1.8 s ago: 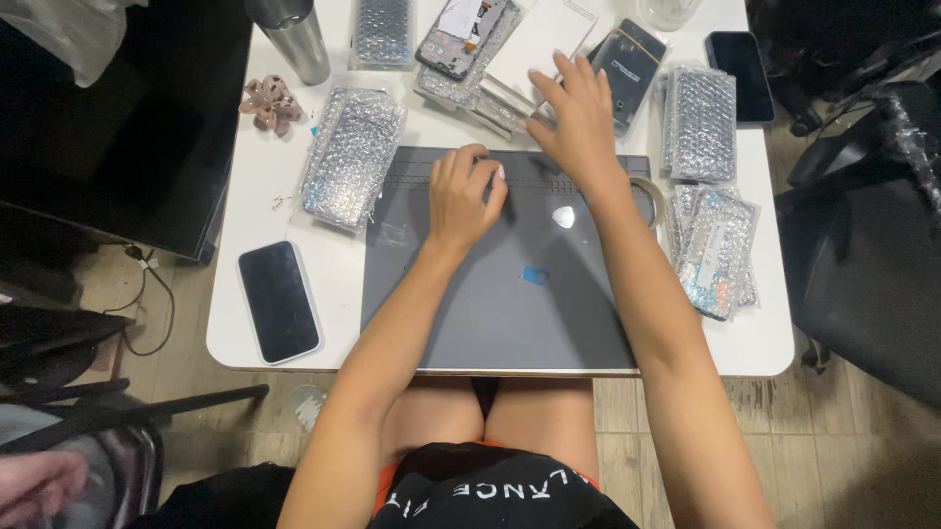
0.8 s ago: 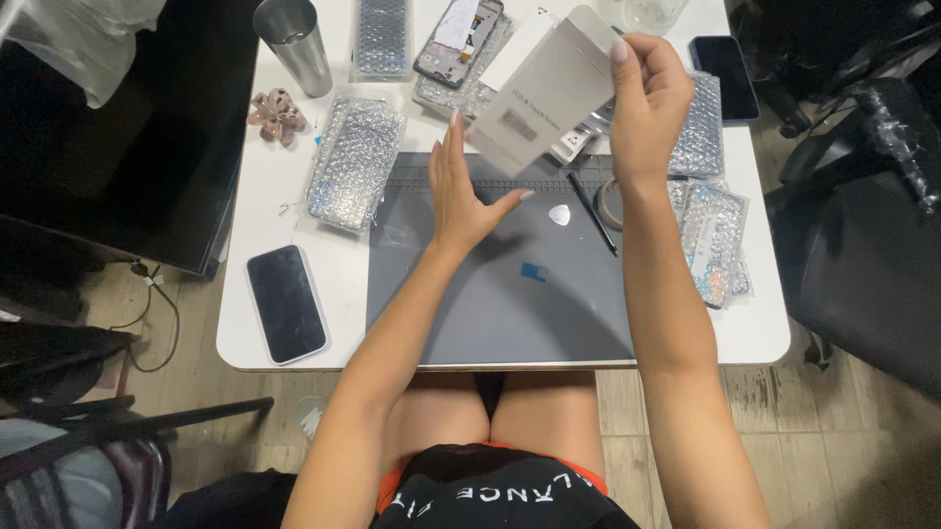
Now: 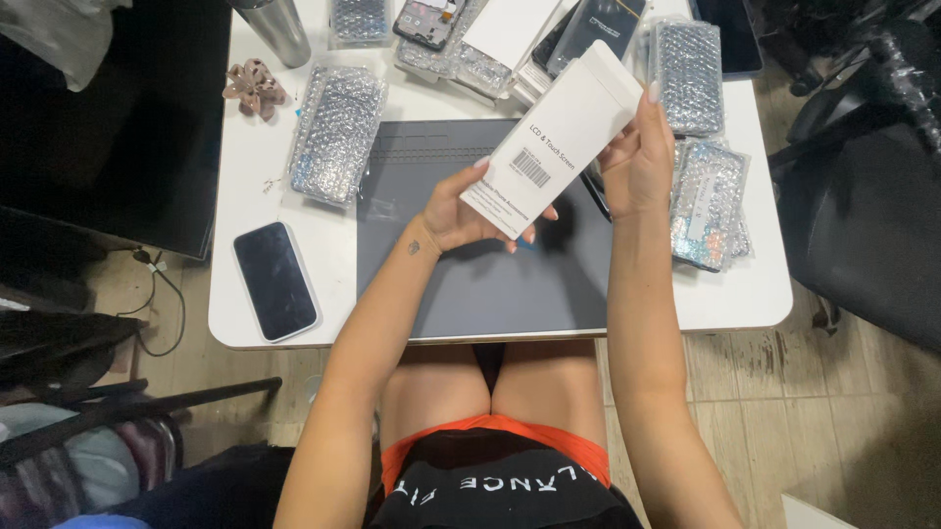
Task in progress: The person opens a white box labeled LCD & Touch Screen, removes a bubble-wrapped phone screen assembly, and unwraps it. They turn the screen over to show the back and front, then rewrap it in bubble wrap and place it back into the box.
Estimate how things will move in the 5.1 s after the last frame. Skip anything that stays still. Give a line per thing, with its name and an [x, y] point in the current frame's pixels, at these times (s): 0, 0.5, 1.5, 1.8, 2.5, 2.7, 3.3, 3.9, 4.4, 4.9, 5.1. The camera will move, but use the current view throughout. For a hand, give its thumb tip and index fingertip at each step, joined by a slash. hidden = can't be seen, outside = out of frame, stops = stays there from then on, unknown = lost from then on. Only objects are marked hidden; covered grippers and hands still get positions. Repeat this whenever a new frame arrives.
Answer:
white LCD & Touch Screen cardboard box: [553, 143] [552, 142] [562, 128] [559, 126] [550, 159] [544, 145] [444, 102] [431, 126] [452, 146] [440, 146] [412, 147]
left hand: [487, 164]/[546, 177] [484, 159]/[571, 179] [548, 204]/[503, 129] [547, 199]/[491, 125] [522, 172]/[551, 189] [499, 181]/[513, 158] [386, 106]/[394, 84] [433, 195]/[377, 93] [469, 204]/[417, 116] [447, 181]/[404, 106] [361, 167]/[337, 104]
right hand: [651, 90]/[629, 82] [612, 102]/[566, 87] [633, 112]/[563, 82] [627, 106]/[594, 74] [612, 110]/[602, 99] [619, 108]/[622, 108] [527, 148]/[536, 121] [482, 164]/[441, 181] [467, 178]/[446, 187] [489, 177]/[474, 176] [483, 186]/[475, 175]

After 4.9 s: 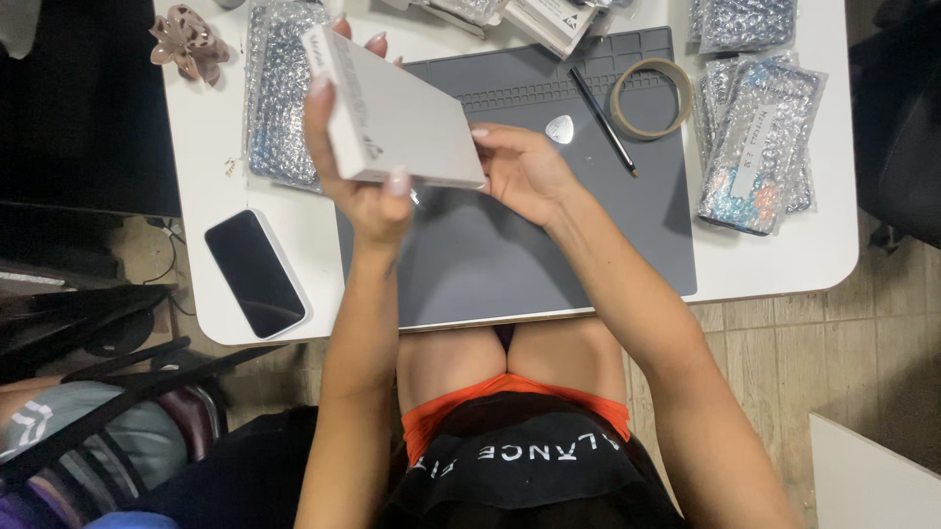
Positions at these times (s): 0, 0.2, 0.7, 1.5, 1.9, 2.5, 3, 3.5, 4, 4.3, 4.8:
white LCD & Touch Screen cardboard box: [397, 118] [359, 125] [433, 85] [433, 144] [434, 149] [436, 161] [434, 149] [427, 78] [433, 79] [482, 90] [521, 173]
black-framed phone screen assembly: hidden hidden hidden [486, 170] [467, 189] [450, 221] [465, 197] hidden hidden hidden hidden
left hand: [402, 176]/[326, 84] [289, 171]/[239, 87] [330, 76]/[321, 52] [383, 89]/[401, 113] [377, 85]/[403, 107] [390, 84]/[422, 104] [373, 77]/[418, 101] [332, 73]/[345, 76] [383, 78]/[335, 27] [481, 151]/[406, 50] [537, 234]/[512, 114]
right hand: [475, 137]/[456, 136] [465, 151]/[455, 137] [526, 100]/[526, 83] [525, 143]/[479, 162] [515, 170]/[469, 177] [501, 226]/[443, 205] [507, 206]/[458, 172] [497, 102]/[502, 56] [527, 45]/[522, 41] [550, 50]/[542, 35] [560, 147]/[547, 129]

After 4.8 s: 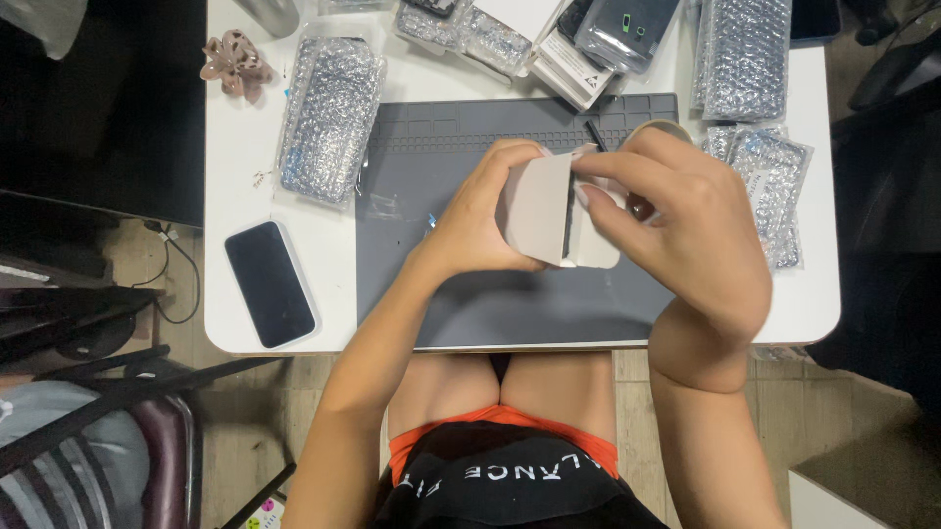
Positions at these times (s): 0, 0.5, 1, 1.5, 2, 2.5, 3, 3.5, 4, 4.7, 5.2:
white LCD & Touch Screen cardboard box: [547, 209] [512, 231] [498, 249] [489, 267] [499, 284] [488, 272] [515, 212] [514, 199] [503, 218] [464, 159] [443, 173]
clear bubble wrap sleeve with white label: hidden hidden hidden hidden hidden [549, 292] [603, 215] [735, 166] [670, 153] [581, 159] [557, 170]
black-framed phone screen assembly: hidden [526, 229] [511, 249] [511, 278] [523, 304] [556, 295] [607, 215] [735, 166] [673, 150] [586, 151] [561, 161]
left hand: [552, 266]/[541, 155] [480, 270]/[530, 203] [472, 284]/[526, 220] [464, 302]/[521, 243] [477, 318]/[533, 260] [466, 300]/[521, 251] [515, 267]/[528, 169] [517, 255]/[519, 155] [512, 266]/[511, 159] [498, 206]/[461, 115] [491, 149]/[497, 132]
right hand: [588, 188]/[578, 172] [569, 217]/[551, 202] [548, 229]/[528, 231] [557, 264]/[540, 266] [555, 284]/[575, 301] [599, 307]/[601, 291] [604, 306]/[669, 129] [761, 232]/[803, 45] [759, 117]/[656, 65] [614, 112]/[616, 89] [584, 128]/[597, 109]

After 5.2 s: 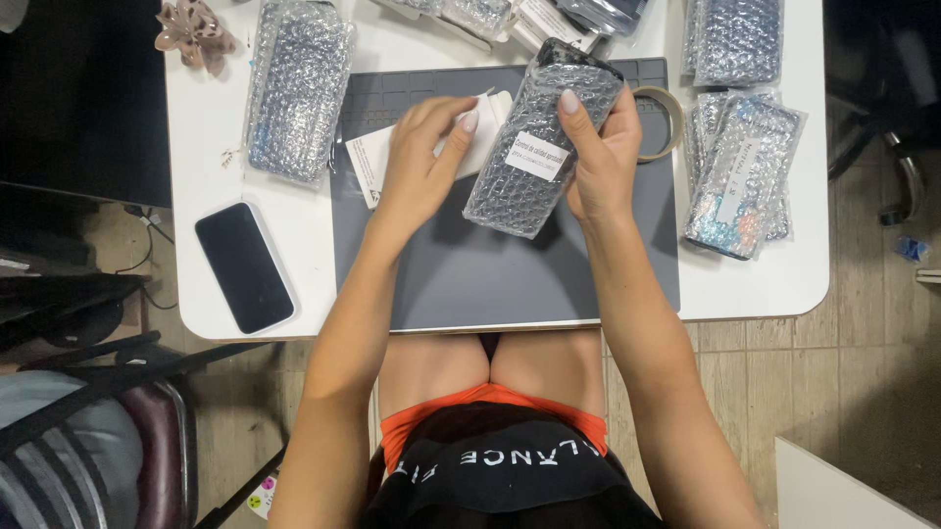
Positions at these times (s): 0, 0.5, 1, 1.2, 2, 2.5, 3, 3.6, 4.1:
clear bubble wrap sleeve with white label: [540, 144] [535, 153] [532, 159] [530, 170] [524, 136] [514, 102] [521, 116] [492, 170] [492, 173]
black-framed phone screen assembly: [544, 135] [539, 146] [536, 152] [534, 162] [529, 132] [518, 99] [524, 113] [493, 167] [494, 166]
left hand: [469, 123]/[477, 105] [545, 188]/[528, 146] [527, 162]/[532, 155] [509, 144]/[522, 173] [482, 128]/[554, 164] [401, 89]/[498, 101] [453, 135]/[508, 114] [448, 129]/[528, 147] [490, 142]/[527, 132]
right hand: [567, 98]/[582, 77] [555, 103]/[567, 98] [578, 100]/[567, 98] [619, 104]/[575, 111] [577, 95]/[597, 86] [577, 89]/[613, 52] [572, 93]/[597, 68] [520, 144]/[534, 111] [525, 119]/[532, 125]

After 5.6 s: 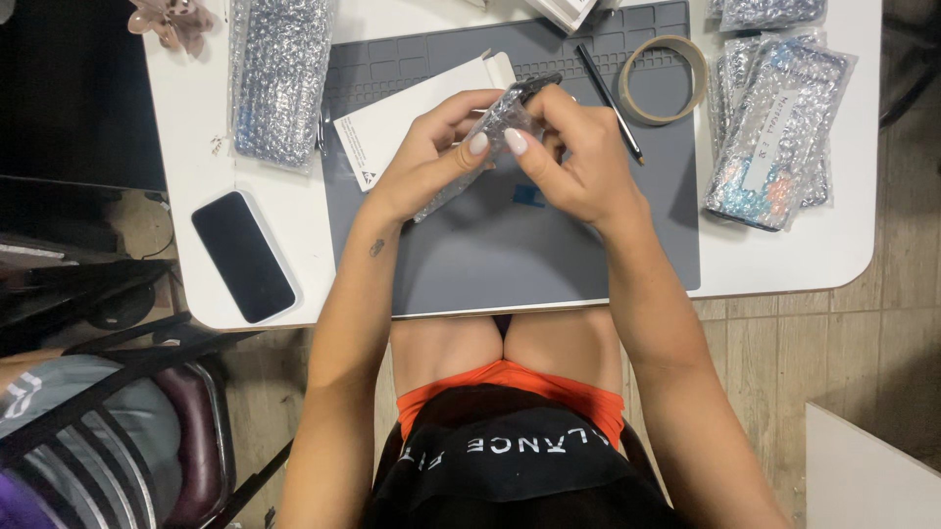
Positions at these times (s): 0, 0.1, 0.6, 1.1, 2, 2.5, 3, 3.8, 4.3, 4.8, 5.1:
clear bubble wrap sleeve with white label: [473, 154] [474, 156] [477, 170] [469, 176] [429, 112] [432, 130] [376, 110] [433, 81] [417, 77] [435, 73] [429, 70]
black-framed phone screen assembly: [485, 144] [486, 146] [483, 158] [478, 165] [445, 110] [446, 128] [391, 109] [450, 80] [436, 75] [454, 71] [453, 66]
left hand: [487, 141]/[508, 101] [487, 141]/[514, 109] [493, 131]/[524, 123] [498, 143]/[520, 123] [496, 145]/[455, 27] [435, 188]/[431, 43] [281, 108]/[361, 41] [340, 49]/[351, 45] [313, 49]/[329, 50] [327, 51]/[345, 67] [314, 50]/[332, 69]
right hand: [513, 136]/[535, 139] [514, 131]/[539, 143] [504, 136]/[525, 131] [502, 156]/[520, 155] [511, 147]/[505, 137] [489, 129]/[489, 126] [478, 139]/[496, 155] [538, 81]/[543, 81] [539, 71]/[546, 51] [545, 57]/[546, 60] [548, 55]/[553, 50]

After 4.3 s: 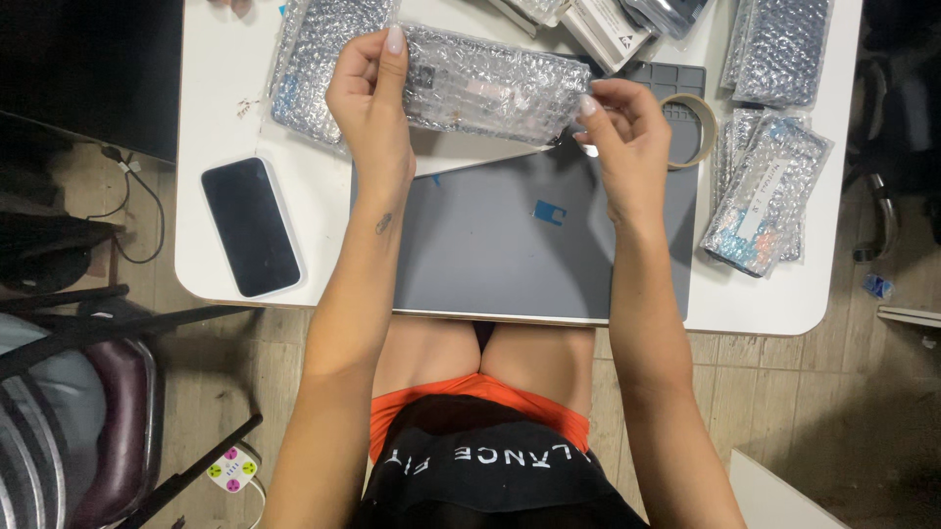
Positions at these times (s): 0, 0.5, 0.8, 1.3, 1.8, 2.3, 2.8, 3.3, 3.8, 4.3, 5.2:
clear bubble wrap sleeve with white label: [490, 85] [506, 84] [499, 81] [425, 49] [470, 107] [433, 116] stops
black-framed phone screen assembly: [497, 88] [515, 87] [515, 83] [625, 62] [622, 59] [531, 60] [526, 113] [532, 120] [535, 123] [543, 130] [535, 130]
left hand: [394, 39]/[403, 43] [411, 43]/[419, 62] [399, 40]/[407, 62] [322, 25]/[335, 43] [380, 77]/[371, 66] [496, 85]/[486, 91] [492, 92]/[502, 112] [505, 101]/[522, 99] [509, 105]/[527, 99] [519, 113]/[533, 111] [509, 109]/[523, 103]
right hand: [588, 103]/[595, 88] [594, 93]/[591, 96] [595, 92]/[598, 88] [708, 73]/[704, 79] [714, 74]/[706, 78] [596, 104]/[602, 102] [523, 158]/[514, 136] [533, 141]/[520, 137] [533, 143]/[530, 158] [544, 132]/[532, 152] [525, 154]/[520, 126]

